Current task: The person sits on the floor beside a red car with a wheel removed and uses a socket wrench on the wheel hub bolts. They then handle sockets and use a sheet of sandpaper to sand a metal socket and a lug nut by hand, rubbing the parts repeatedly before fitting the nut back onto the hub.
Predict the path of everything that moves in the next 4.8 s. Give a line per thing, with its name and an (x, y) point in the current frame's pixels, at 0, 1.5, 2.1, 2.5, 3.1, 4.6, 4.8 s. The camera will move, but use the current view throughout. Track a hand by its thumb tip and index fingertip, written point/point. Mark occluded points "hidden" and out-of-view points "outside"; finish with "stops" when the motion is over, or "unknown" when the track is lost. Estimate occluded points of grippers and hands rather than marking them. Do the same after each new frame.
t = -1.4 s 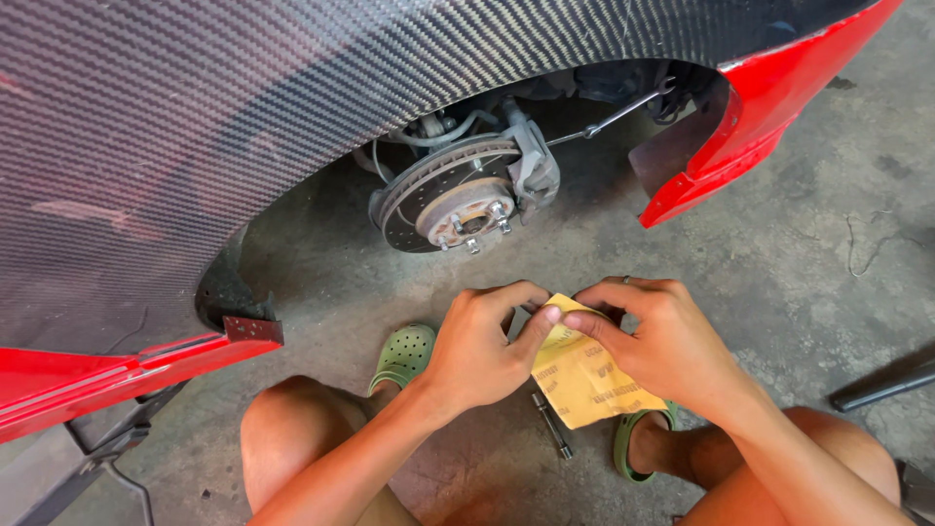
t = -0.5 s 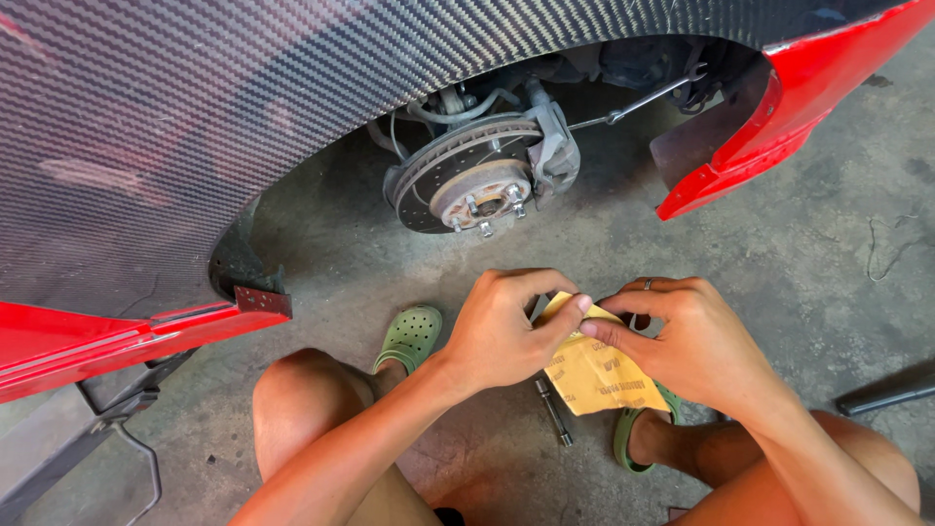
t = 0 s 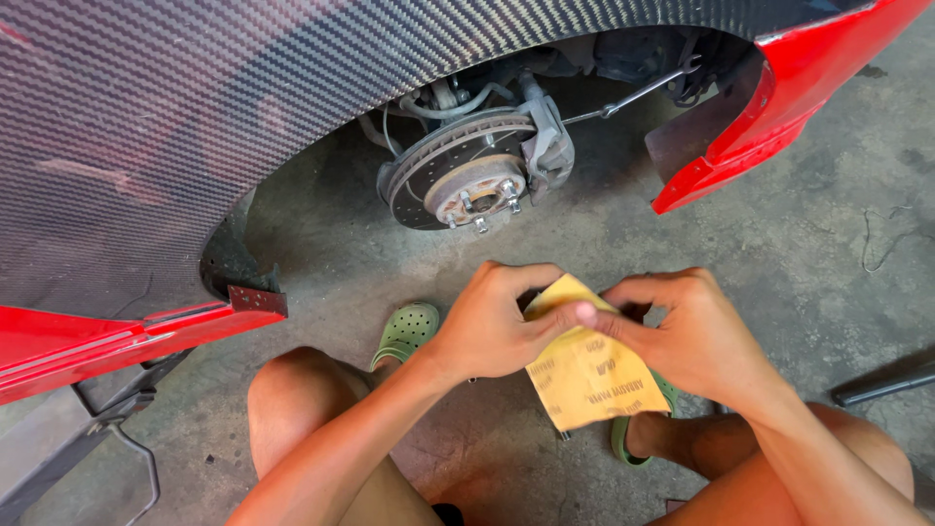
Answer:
yellow-backed sandpaper sheet: (587, 362) (587, 357) (585, 378) (583, 383) (566, 376) (567, 384) (567, 384)
left hand: (590, 312)/(566, 308) (568, 319)/(565, 299) (576, 334)/(575, 320) (572, 334)/(562, 328) (552, 314)/(542, 314) (569, 312)/(569, 320) (575, 322)/(571, 314)
right hand: (588, 321)/(598, 312) (615, 300)/(611, 287) (591, 316)/(594, 309) (601, 308)/(603, 305) (588, 323)/(587, 302) (587, 324)/(591, 315) (583, 335)/(588, 322)

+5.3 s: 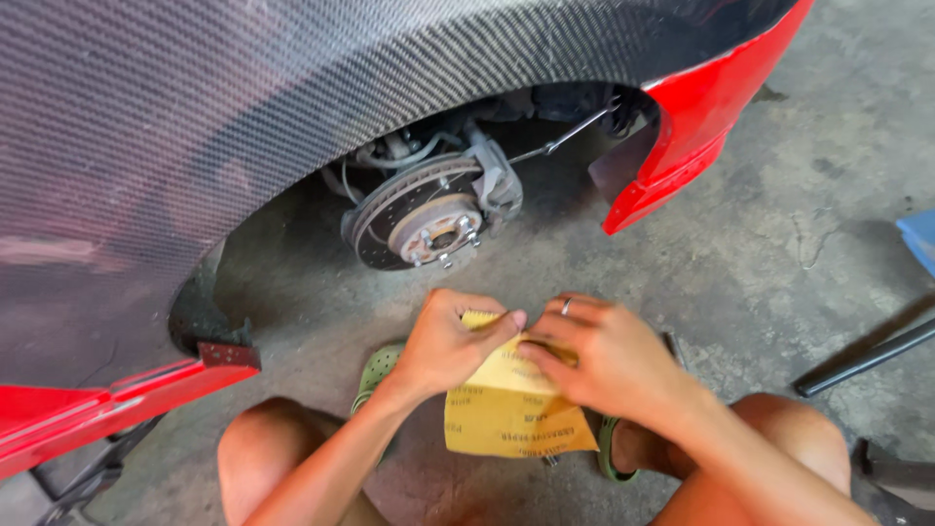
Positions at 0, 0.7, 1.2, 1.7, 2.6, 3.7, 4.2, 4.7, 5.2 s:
yellow-backed sandpaper sheet: (508, 394) (512, 372) (511, 381) (515, 369) (507, 385) (551, 406) stops
small piece of sandpaper: hidden hidden hidden hidden (651, 244) (538, 316) (532, 309) (541, 324) (552, 324)
chrome lug nut: hidden hidden hidden hidden hidden (491, 317) (516, 318) (512, 321) (513, 327)
left hand: (521, 319)/(513, 333) (515, 329)/(511, 326) (516, 337)/(520, 331) (516, 325)/(512, 320) (515, 357)/(488, 349) (539, 331)/(537, 301) (514, 338)/(544, 278) (483, 342)/(532, 288) (496, 345)/(535, 287)
right hand: (532, 356)/(541, 345) (538, 331)/(543, 319) (543, 330)/(552, 328) (540, 316)/(553, 314) (641, 230)/(632, 235) (554, 327)/(552, 305) (548, 323)/(543, 308) (570, 346)/(538, 323) (539, 342)/(537, 319)

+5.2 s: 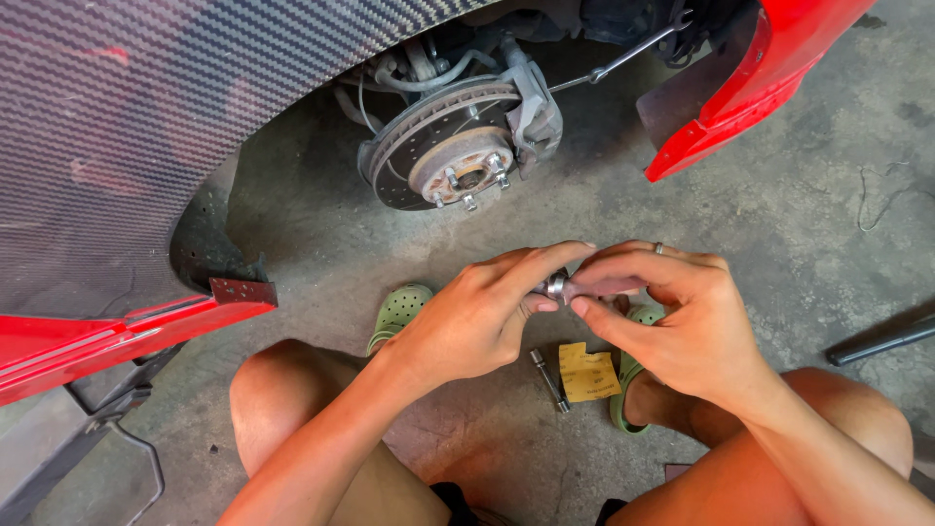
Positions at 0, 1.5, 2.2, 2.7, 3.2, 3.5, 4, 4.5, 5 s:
small piece of sandpaper: (599, 286) (593, 285) (573, 282) (613, 278) (570, 277) (568, 287) (568, 283) (578, 288) (580, 287)
chrome lug nut: (552, 286) (517, 283) (509, 274) (529, 279) (553, 286) (547, 286) (540, 284) (554, 288) (551, 283)
left hand: (530, 304)/(585, 242) (567, 284)/(566, 277) (554, 285)/(560, 284) (561, 300)/(566, 271) (552, 309)/(583, 254) (520, 323)/(571, 239) (534, 297)/(564, 271) (552, 289)/(554, 279) (556, 286)/(553, 274)
right hand: (582, 305)/(581, 279) (585, 288)/(584, 265) (585, 292)/(586, 272) (593, 282)/(596, 263) (586, 298)/(576, 284) (587, 299)/(587, 281) (589, 303)/(578, 285) (590, 291)/(590, 272) (588, 296)/(582, 282)

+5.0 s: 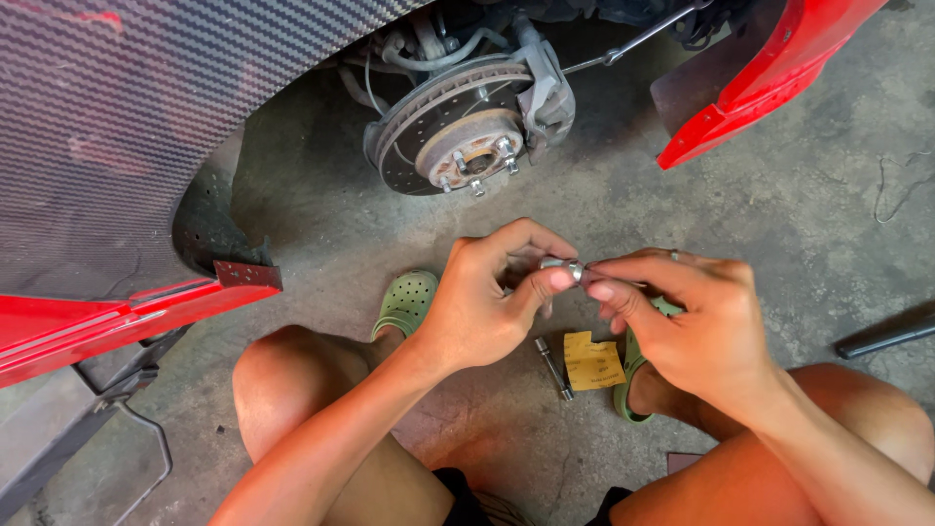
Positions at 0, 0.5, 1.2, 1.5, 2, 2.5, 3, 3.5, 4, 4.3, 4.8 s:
small piece of sandpaper: (593, 275) (585, 283) (585, 282) (616, 266) (605, 279) (582, 280) (545, 227) (545, 243) (553, 248) (556, 256) (557, 263)
chrome lug nut: (564, 270) (563, 280) (562, 281) (563, 258) (559, 266) (558, 276) (580, 245) (597, 253) (598, 261) (598, 255) (590, 270)
left hand: (569, 273)/(565, 261) (563, 263)/(561, 275) (562, 255)/(547, 289) (567, 270)/(568, 239) (587, 278)/(569, 245) (560, 287)/(582, 250) (560, 256)/(571, 225) (561, 257)/(567, 245) (565, 285)/(566, 231) (559, 261)/(568, 242) (555, 263)/(565, 252)
right hand: (602, 285)/(596, 270) (604, 288)/(594, 270) (603, 285)/(592, 265) (600, 281)/(600, 262) (592, 291)/(592, 277) (602, 290)/(591, 271) (580, 275)/(609, 219) (604, 267)/(618, 241) (618, 257)/(614, 280) (604, 273)/(601, 243) (599, 276)/(587, 284)

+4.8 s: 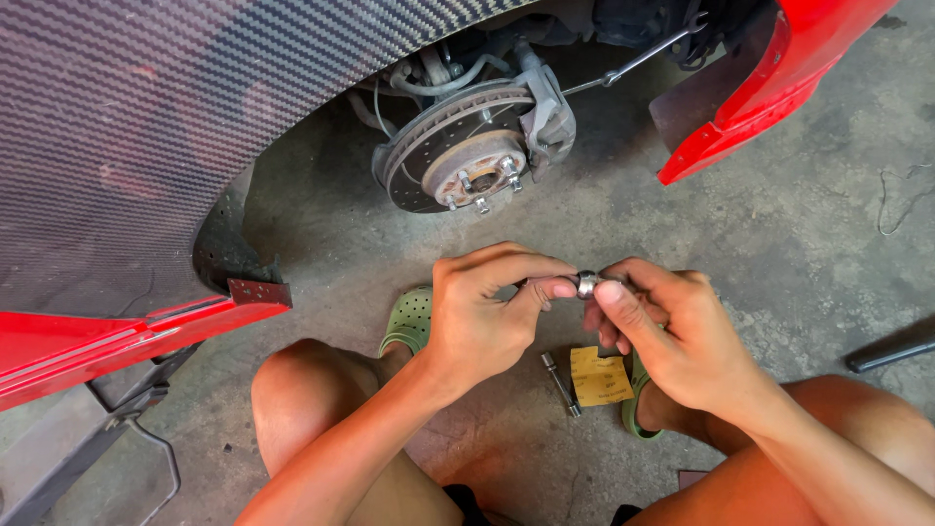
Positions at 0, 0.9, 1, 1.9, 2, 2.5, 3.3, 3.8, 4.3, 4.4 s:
small piece of sandpaper: (561, 279) (555, 279) (547, 277) (559, 283) (555, 286) (549, 284) (549, 283) (562, 303) (566, 323) (560, 305)
chrome lug nut: (593, 285) (592, 282) (588, 284) (597, 286) (591, 288) (596, 293) (596, 291) (589, 306) (591, 324) (596, 312)
left hand: (558, 279)/(568, 268) (569, 279)/(568, 275) (569, 280)/(570, 281) (570, 288)/(570, 284) (574, 290)/(573, 289) (574, 288)/(571, 292) (567, 284)/(569, 287) (548, 301)/(559, 301) (547, 313)/(567, 318) (556, 308)/(559, 310)
right hand: (602, 291)/(590, 299) (601, 289)/(596, 270) (600, 302)/(608, 278) (602, 289)/(596, 268) (600, 292)/(602, 274) (600, 314)/(606, 281) (596, 300)/(608, 275) (599, 305)/(580, 312) (588, 327)/(573, 329) (591, 320)/(585, 313)

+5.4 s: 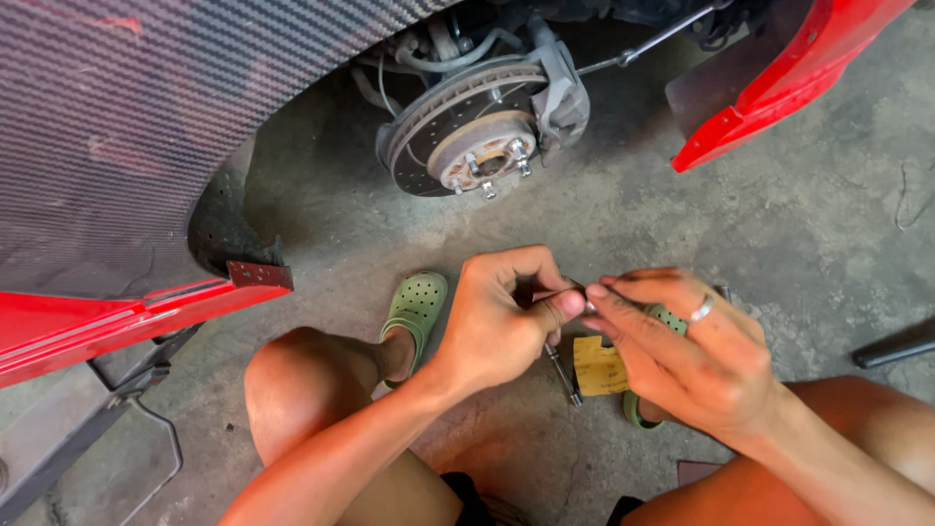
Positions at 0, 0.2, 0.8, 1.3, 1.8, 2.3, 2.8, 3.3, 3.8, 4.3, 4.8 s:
small piece of sandpaper: (567, 289) (591, 321) (573, 317) (585, 317) (585, 309) (586, 312) (575, 306) (598, 330) (587, 320) (575, 322) (584, 339)
chrome lug nut: (592, 304) (612, 323) (659, 301) (679, 404) (661, 354) (647, 333) (632, 312) (634, 337) (628, 322) (614, 325) (604, 346)
left hand: (581, 301)/(569, 307) (566, 319)/(588, 317) (571, 318)/(558, 308) (576, 320)/(565, 306) (576, 313)/(567, 295) (575, 315)/(565, 296) (584, 303)/(586, 306) (591, 338)/(597, 342) (604, 334)/(592, 321) (582, 323)/(581, 323) (549, 360)/(574, 345)
right hand: (608, 320)/(606, 295) (621, 312)/(596, 324) (674, 315)/(660, 281) (711, 399)/(668, 401) (686, 365)/(651, 344) (674, 342)/(647, 316) (640, 335)/(642, 303) (645, 347)/(638, 321) (633, 336)/(633, 315) (619, 334)/(626, 312) (612, 350)/(610, 345)

